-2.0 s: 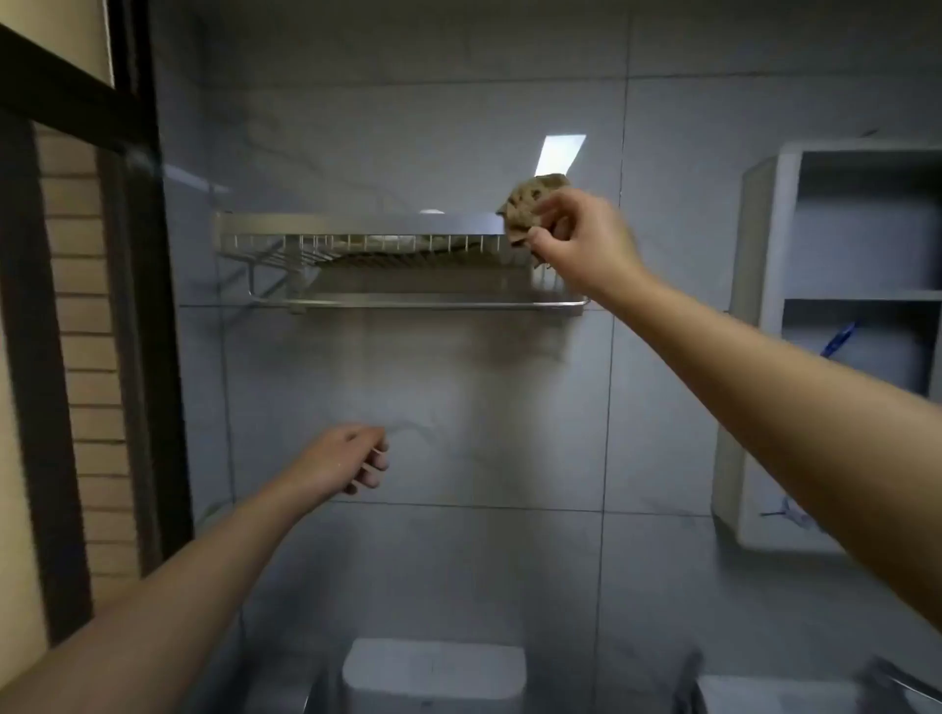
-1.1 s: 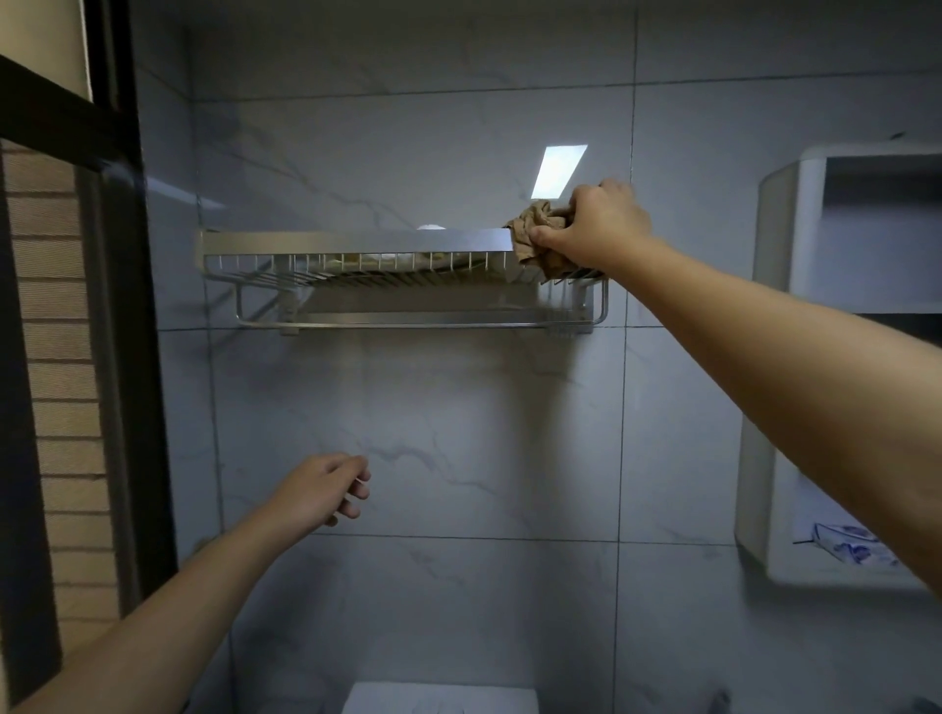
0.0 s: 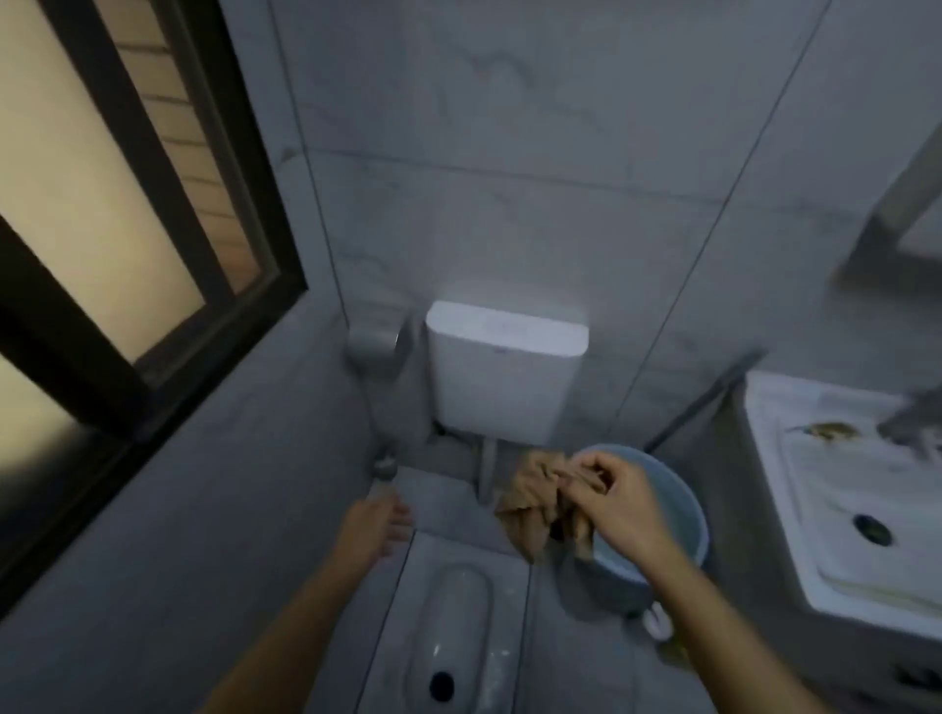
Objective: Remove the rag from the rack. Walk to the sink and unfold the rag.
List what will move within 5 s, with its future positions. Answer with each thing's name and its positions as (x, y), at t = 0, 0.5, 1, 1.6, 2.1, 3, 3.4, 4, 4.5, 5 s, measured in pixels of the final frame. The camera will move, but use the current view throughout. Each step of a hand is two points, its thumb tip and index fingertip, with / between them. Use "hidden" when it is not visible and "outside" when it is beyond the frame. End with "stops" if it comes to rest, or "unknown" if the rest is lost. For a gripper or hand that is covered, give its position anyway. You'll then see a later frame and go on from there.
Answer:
brown rag: (545, 502) outside outside outside outside outside outside outside outside outside
left hand: (396, 503)/(408, 522) outside outside outside outside outside outside outside (873, 558)/(866, 575) outside/(936, 523)
right hand: (566, 487)/(568, 486) outside outside outside outside outside outside outside outside outside

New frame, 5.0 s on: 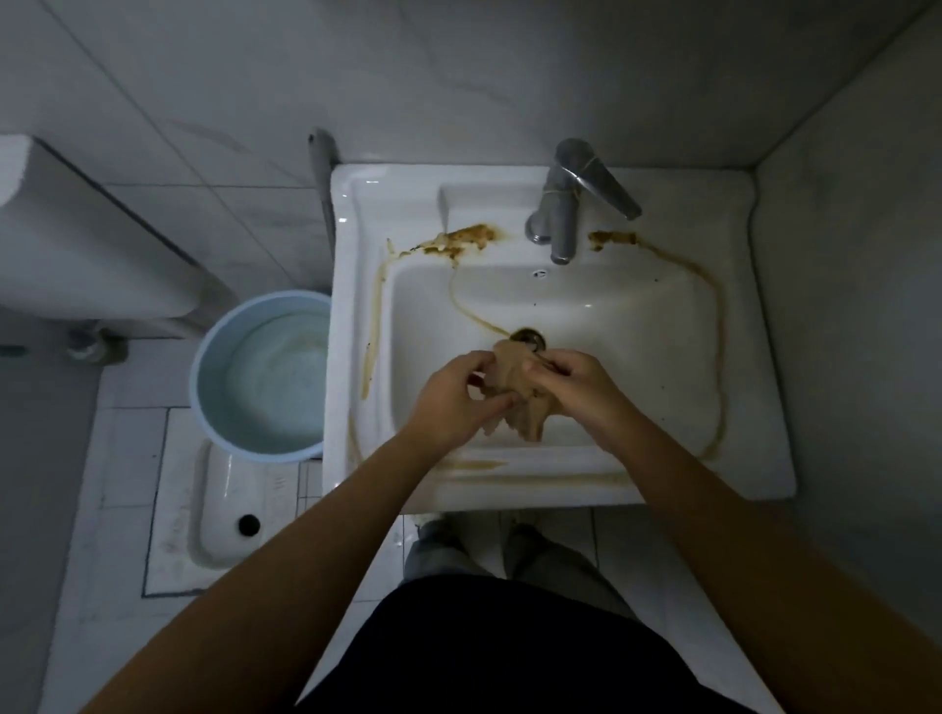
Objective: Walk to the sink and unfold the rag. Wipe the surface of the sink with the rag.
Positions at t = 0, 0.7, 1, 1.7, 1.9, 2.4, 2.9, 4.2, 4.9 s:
brown rag: (517, 386) (533, 356) (555, 325) (571, 366) (549, 371) (554, 356) (559, 335) (517, 371) (474, 378)
left hand: (515, 400)/(503, 371) (479, 320)/(477, 334) (492, 275)/(496, 291) (522, 360)/(526, 353) (503, 335)/(507, 347) (461, 306)/(462, 323) (456, 317)/(458, 337) (454, 357)/(448, 350) (393, 375)/(395, 360)
right hand: (523, 365)/(518, 366) (582, 345)/(578, 353) (615, 305)/(617, 323) (606, 334)/(605, 351) (605, 366)/(614, 369) (642, 342)/(639, 341) (657, 342)/(658, 344) (566, 366)/(572, 361) (491, 376)/(502, 380)

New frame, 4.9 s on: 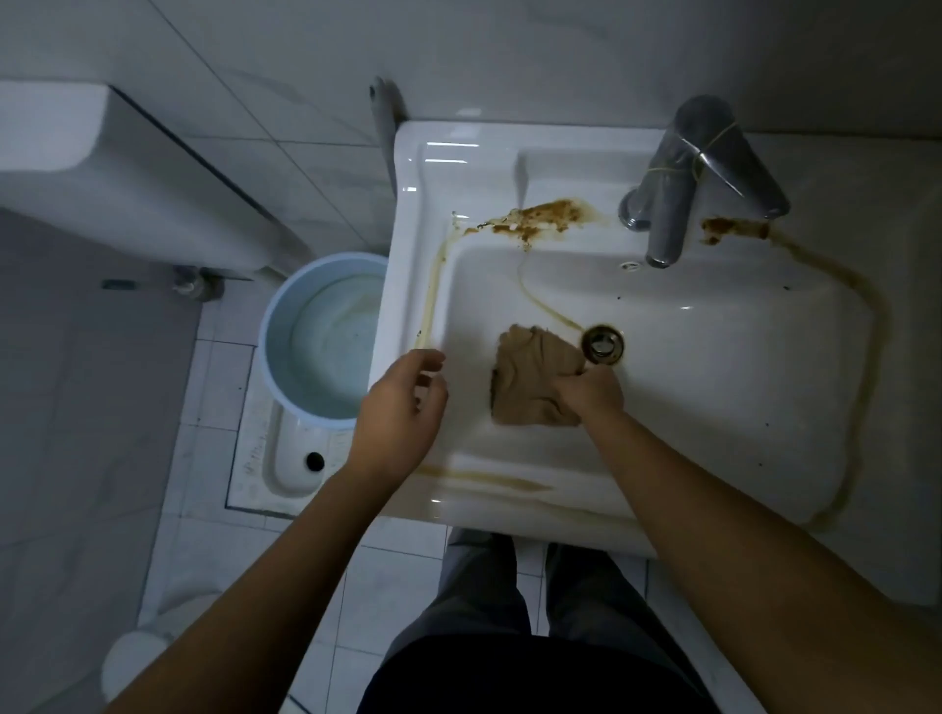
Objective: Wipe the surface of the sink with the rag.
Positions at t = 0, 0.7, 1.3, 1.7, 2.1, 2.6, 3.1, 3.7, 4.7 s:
brown rag: (533, 377) (553, 240) (505, 218) (561, 226) (509, 232) (495, 233) (433, 231) (505, 213) (427, 259)
left hand: (436, 377)/(441, 358) (422, 367)/(420, 331) (421, 363)/(418, 332) (422, 362)/(418, 331) (421, 362)/(418, 332) (421, 361)/(419, 333) (420, 361)/(417, 333) (411, 387)/(409, 356) (412, 385)/(407, 354)
right hand: (552, 378)/(566, 383) (550, 250)/(565, 223) (501, 260)/(506, 220) (571, 243)/(583, 213) (513, 257)/(514, 227) (496, 245)/(499, 217) (443, 269)/(432, 226) (511, 244)/(506, 210) (438, 286)/(426, 252)

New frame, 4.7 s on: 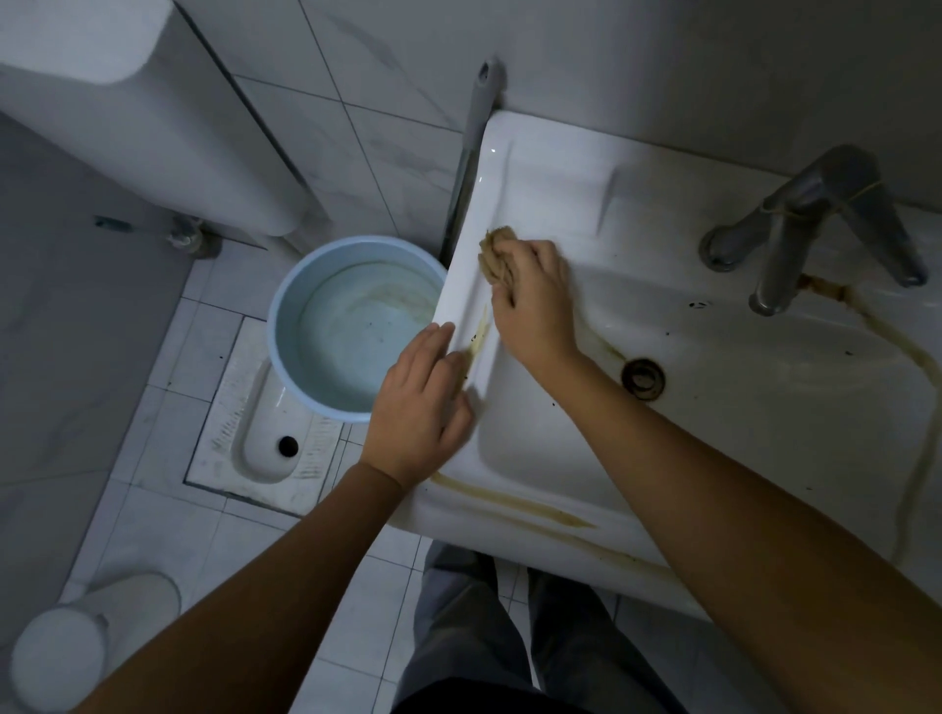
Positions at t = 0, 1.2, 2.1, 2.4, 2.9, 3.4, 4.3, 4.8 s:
brown rag: (497, 259) (454, 486) (618, 526) (524, 506) (702, 548) (602, 536) (690, 558) (842, 619)
left hand: (462, 392)/(460, 358) (410, 508)/(395, 458) (473, 503)/(470, 474) (473, 502)/(469, 472) (551, 533)/(547, 491) (579, 549)/(571, 507) (559, 546)/(553, 504) (722, 603)/(702, 552)
right hand: (504, 290)/(497, 252) (489, 503)/(452, 487) (642, 552)/(611, 533) (549, 522)/(515, 506) (727, 595)/(698, 541) (617, 579)/(598, 526) (699, 607)/(694, 554) (861, 666)/(849, 607)

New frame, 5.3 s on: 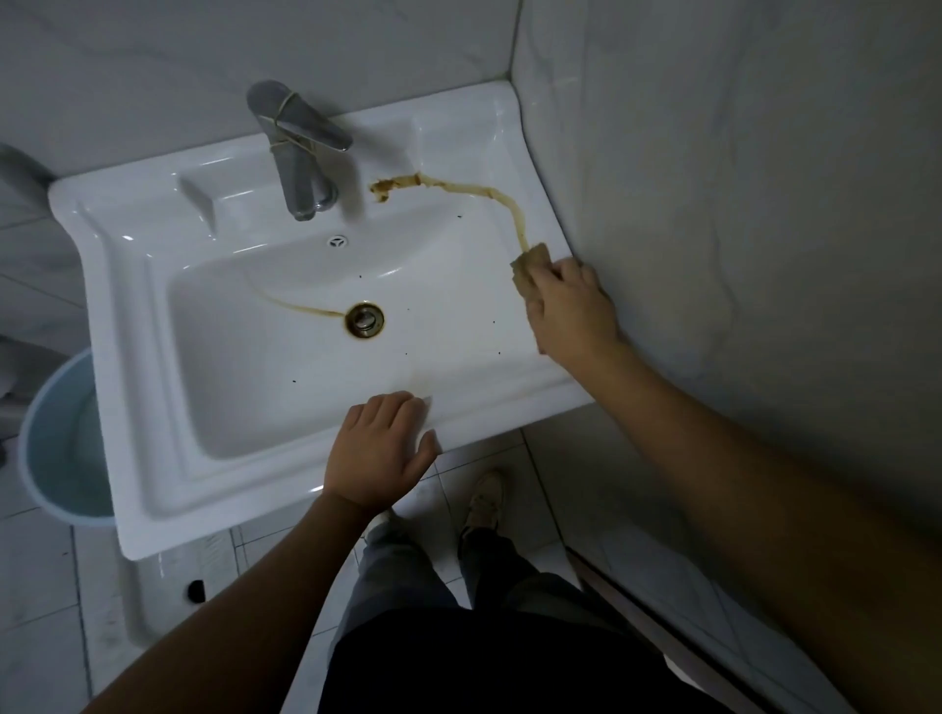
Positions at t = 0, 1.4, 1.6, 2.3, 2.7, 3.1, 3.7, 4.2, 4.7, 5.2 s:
brown rag: (533, 271) (486, 211) (466, 204) (399, 192) (348, 210) (385, 184) (382, 245) (344, 197) (403, 177) (501, 248)
left hand: (429, 432)/(416, 410) (430, 431)/(419, 408) (390, 388)/(378, 367) (294, 265)/(281, 232) (296, 265)/(282, 231) (298, 265)/(282, 232) (295, 258)/(282, 231) (300, 270)/(282, 233) (303, 281)/(283, 239) (325, 383)/(318, 369)
right hand: (539, 295)/(536, 266) (497, 239)/(491, 200) (476, 220)/(470, 181) (419, 224)/(402, 171) (376, 233)/(346, 203) (402, 208)/(383, 172) (403, 260)/(385, 242) (349, 223)/(334, 197) (430, 216)/(409, 177) (513, 270)/(514, 251)

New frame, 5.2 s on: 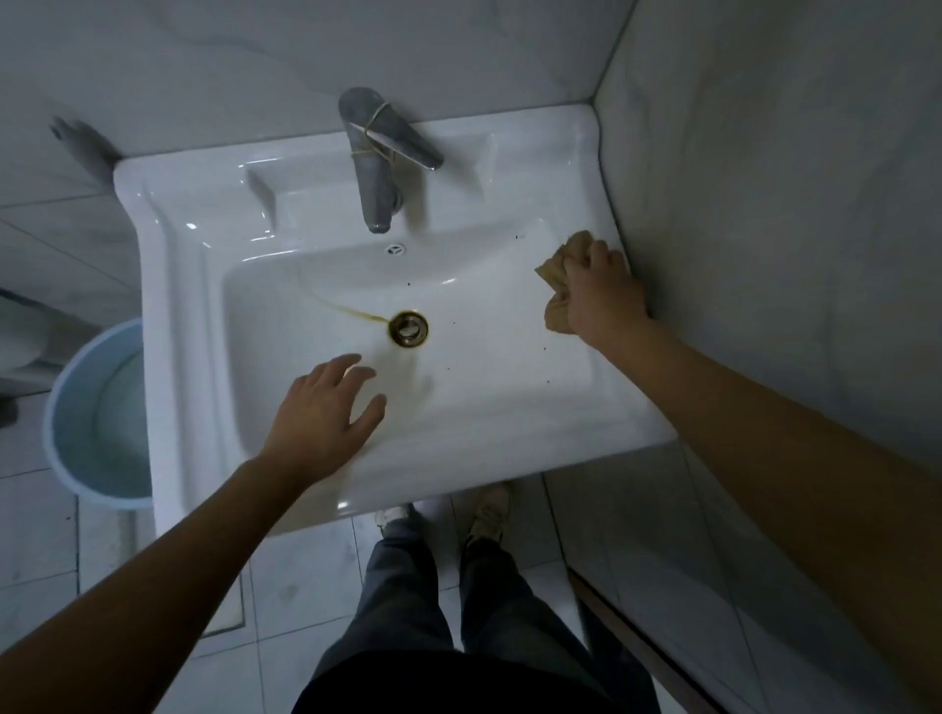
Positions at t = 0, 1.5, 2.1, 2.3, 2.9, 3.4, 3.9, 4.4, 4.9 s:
brown rag: (564, 277) (329, 500) (203, 518) (205, 446) (213, 317) (194, 312) (337, 245) (355, 341) (447, 415)
left hand: (380, 400)/(368, 381) (199, 544)/(189, 498) (145, 535)/(134, 492) (154, 492)/(141, 452) (206, 452)/(172, 409) (204, 455)/(172, 408) (200, 455)/(170, 406) (195, 455)/(169, 407) (241, 469)/(228, 447)
right hand: (574, 301)/(576, 281) (353, 512)/(351, 459) (228, 515)/(198, 481) (229, 442)/(207, 403) (229, 322)/(222, 286) (221, 313)/(196, 281) (361, 266)/(349, 217) (358, 333)/(347, 300) (454, 422)/(461, 381)

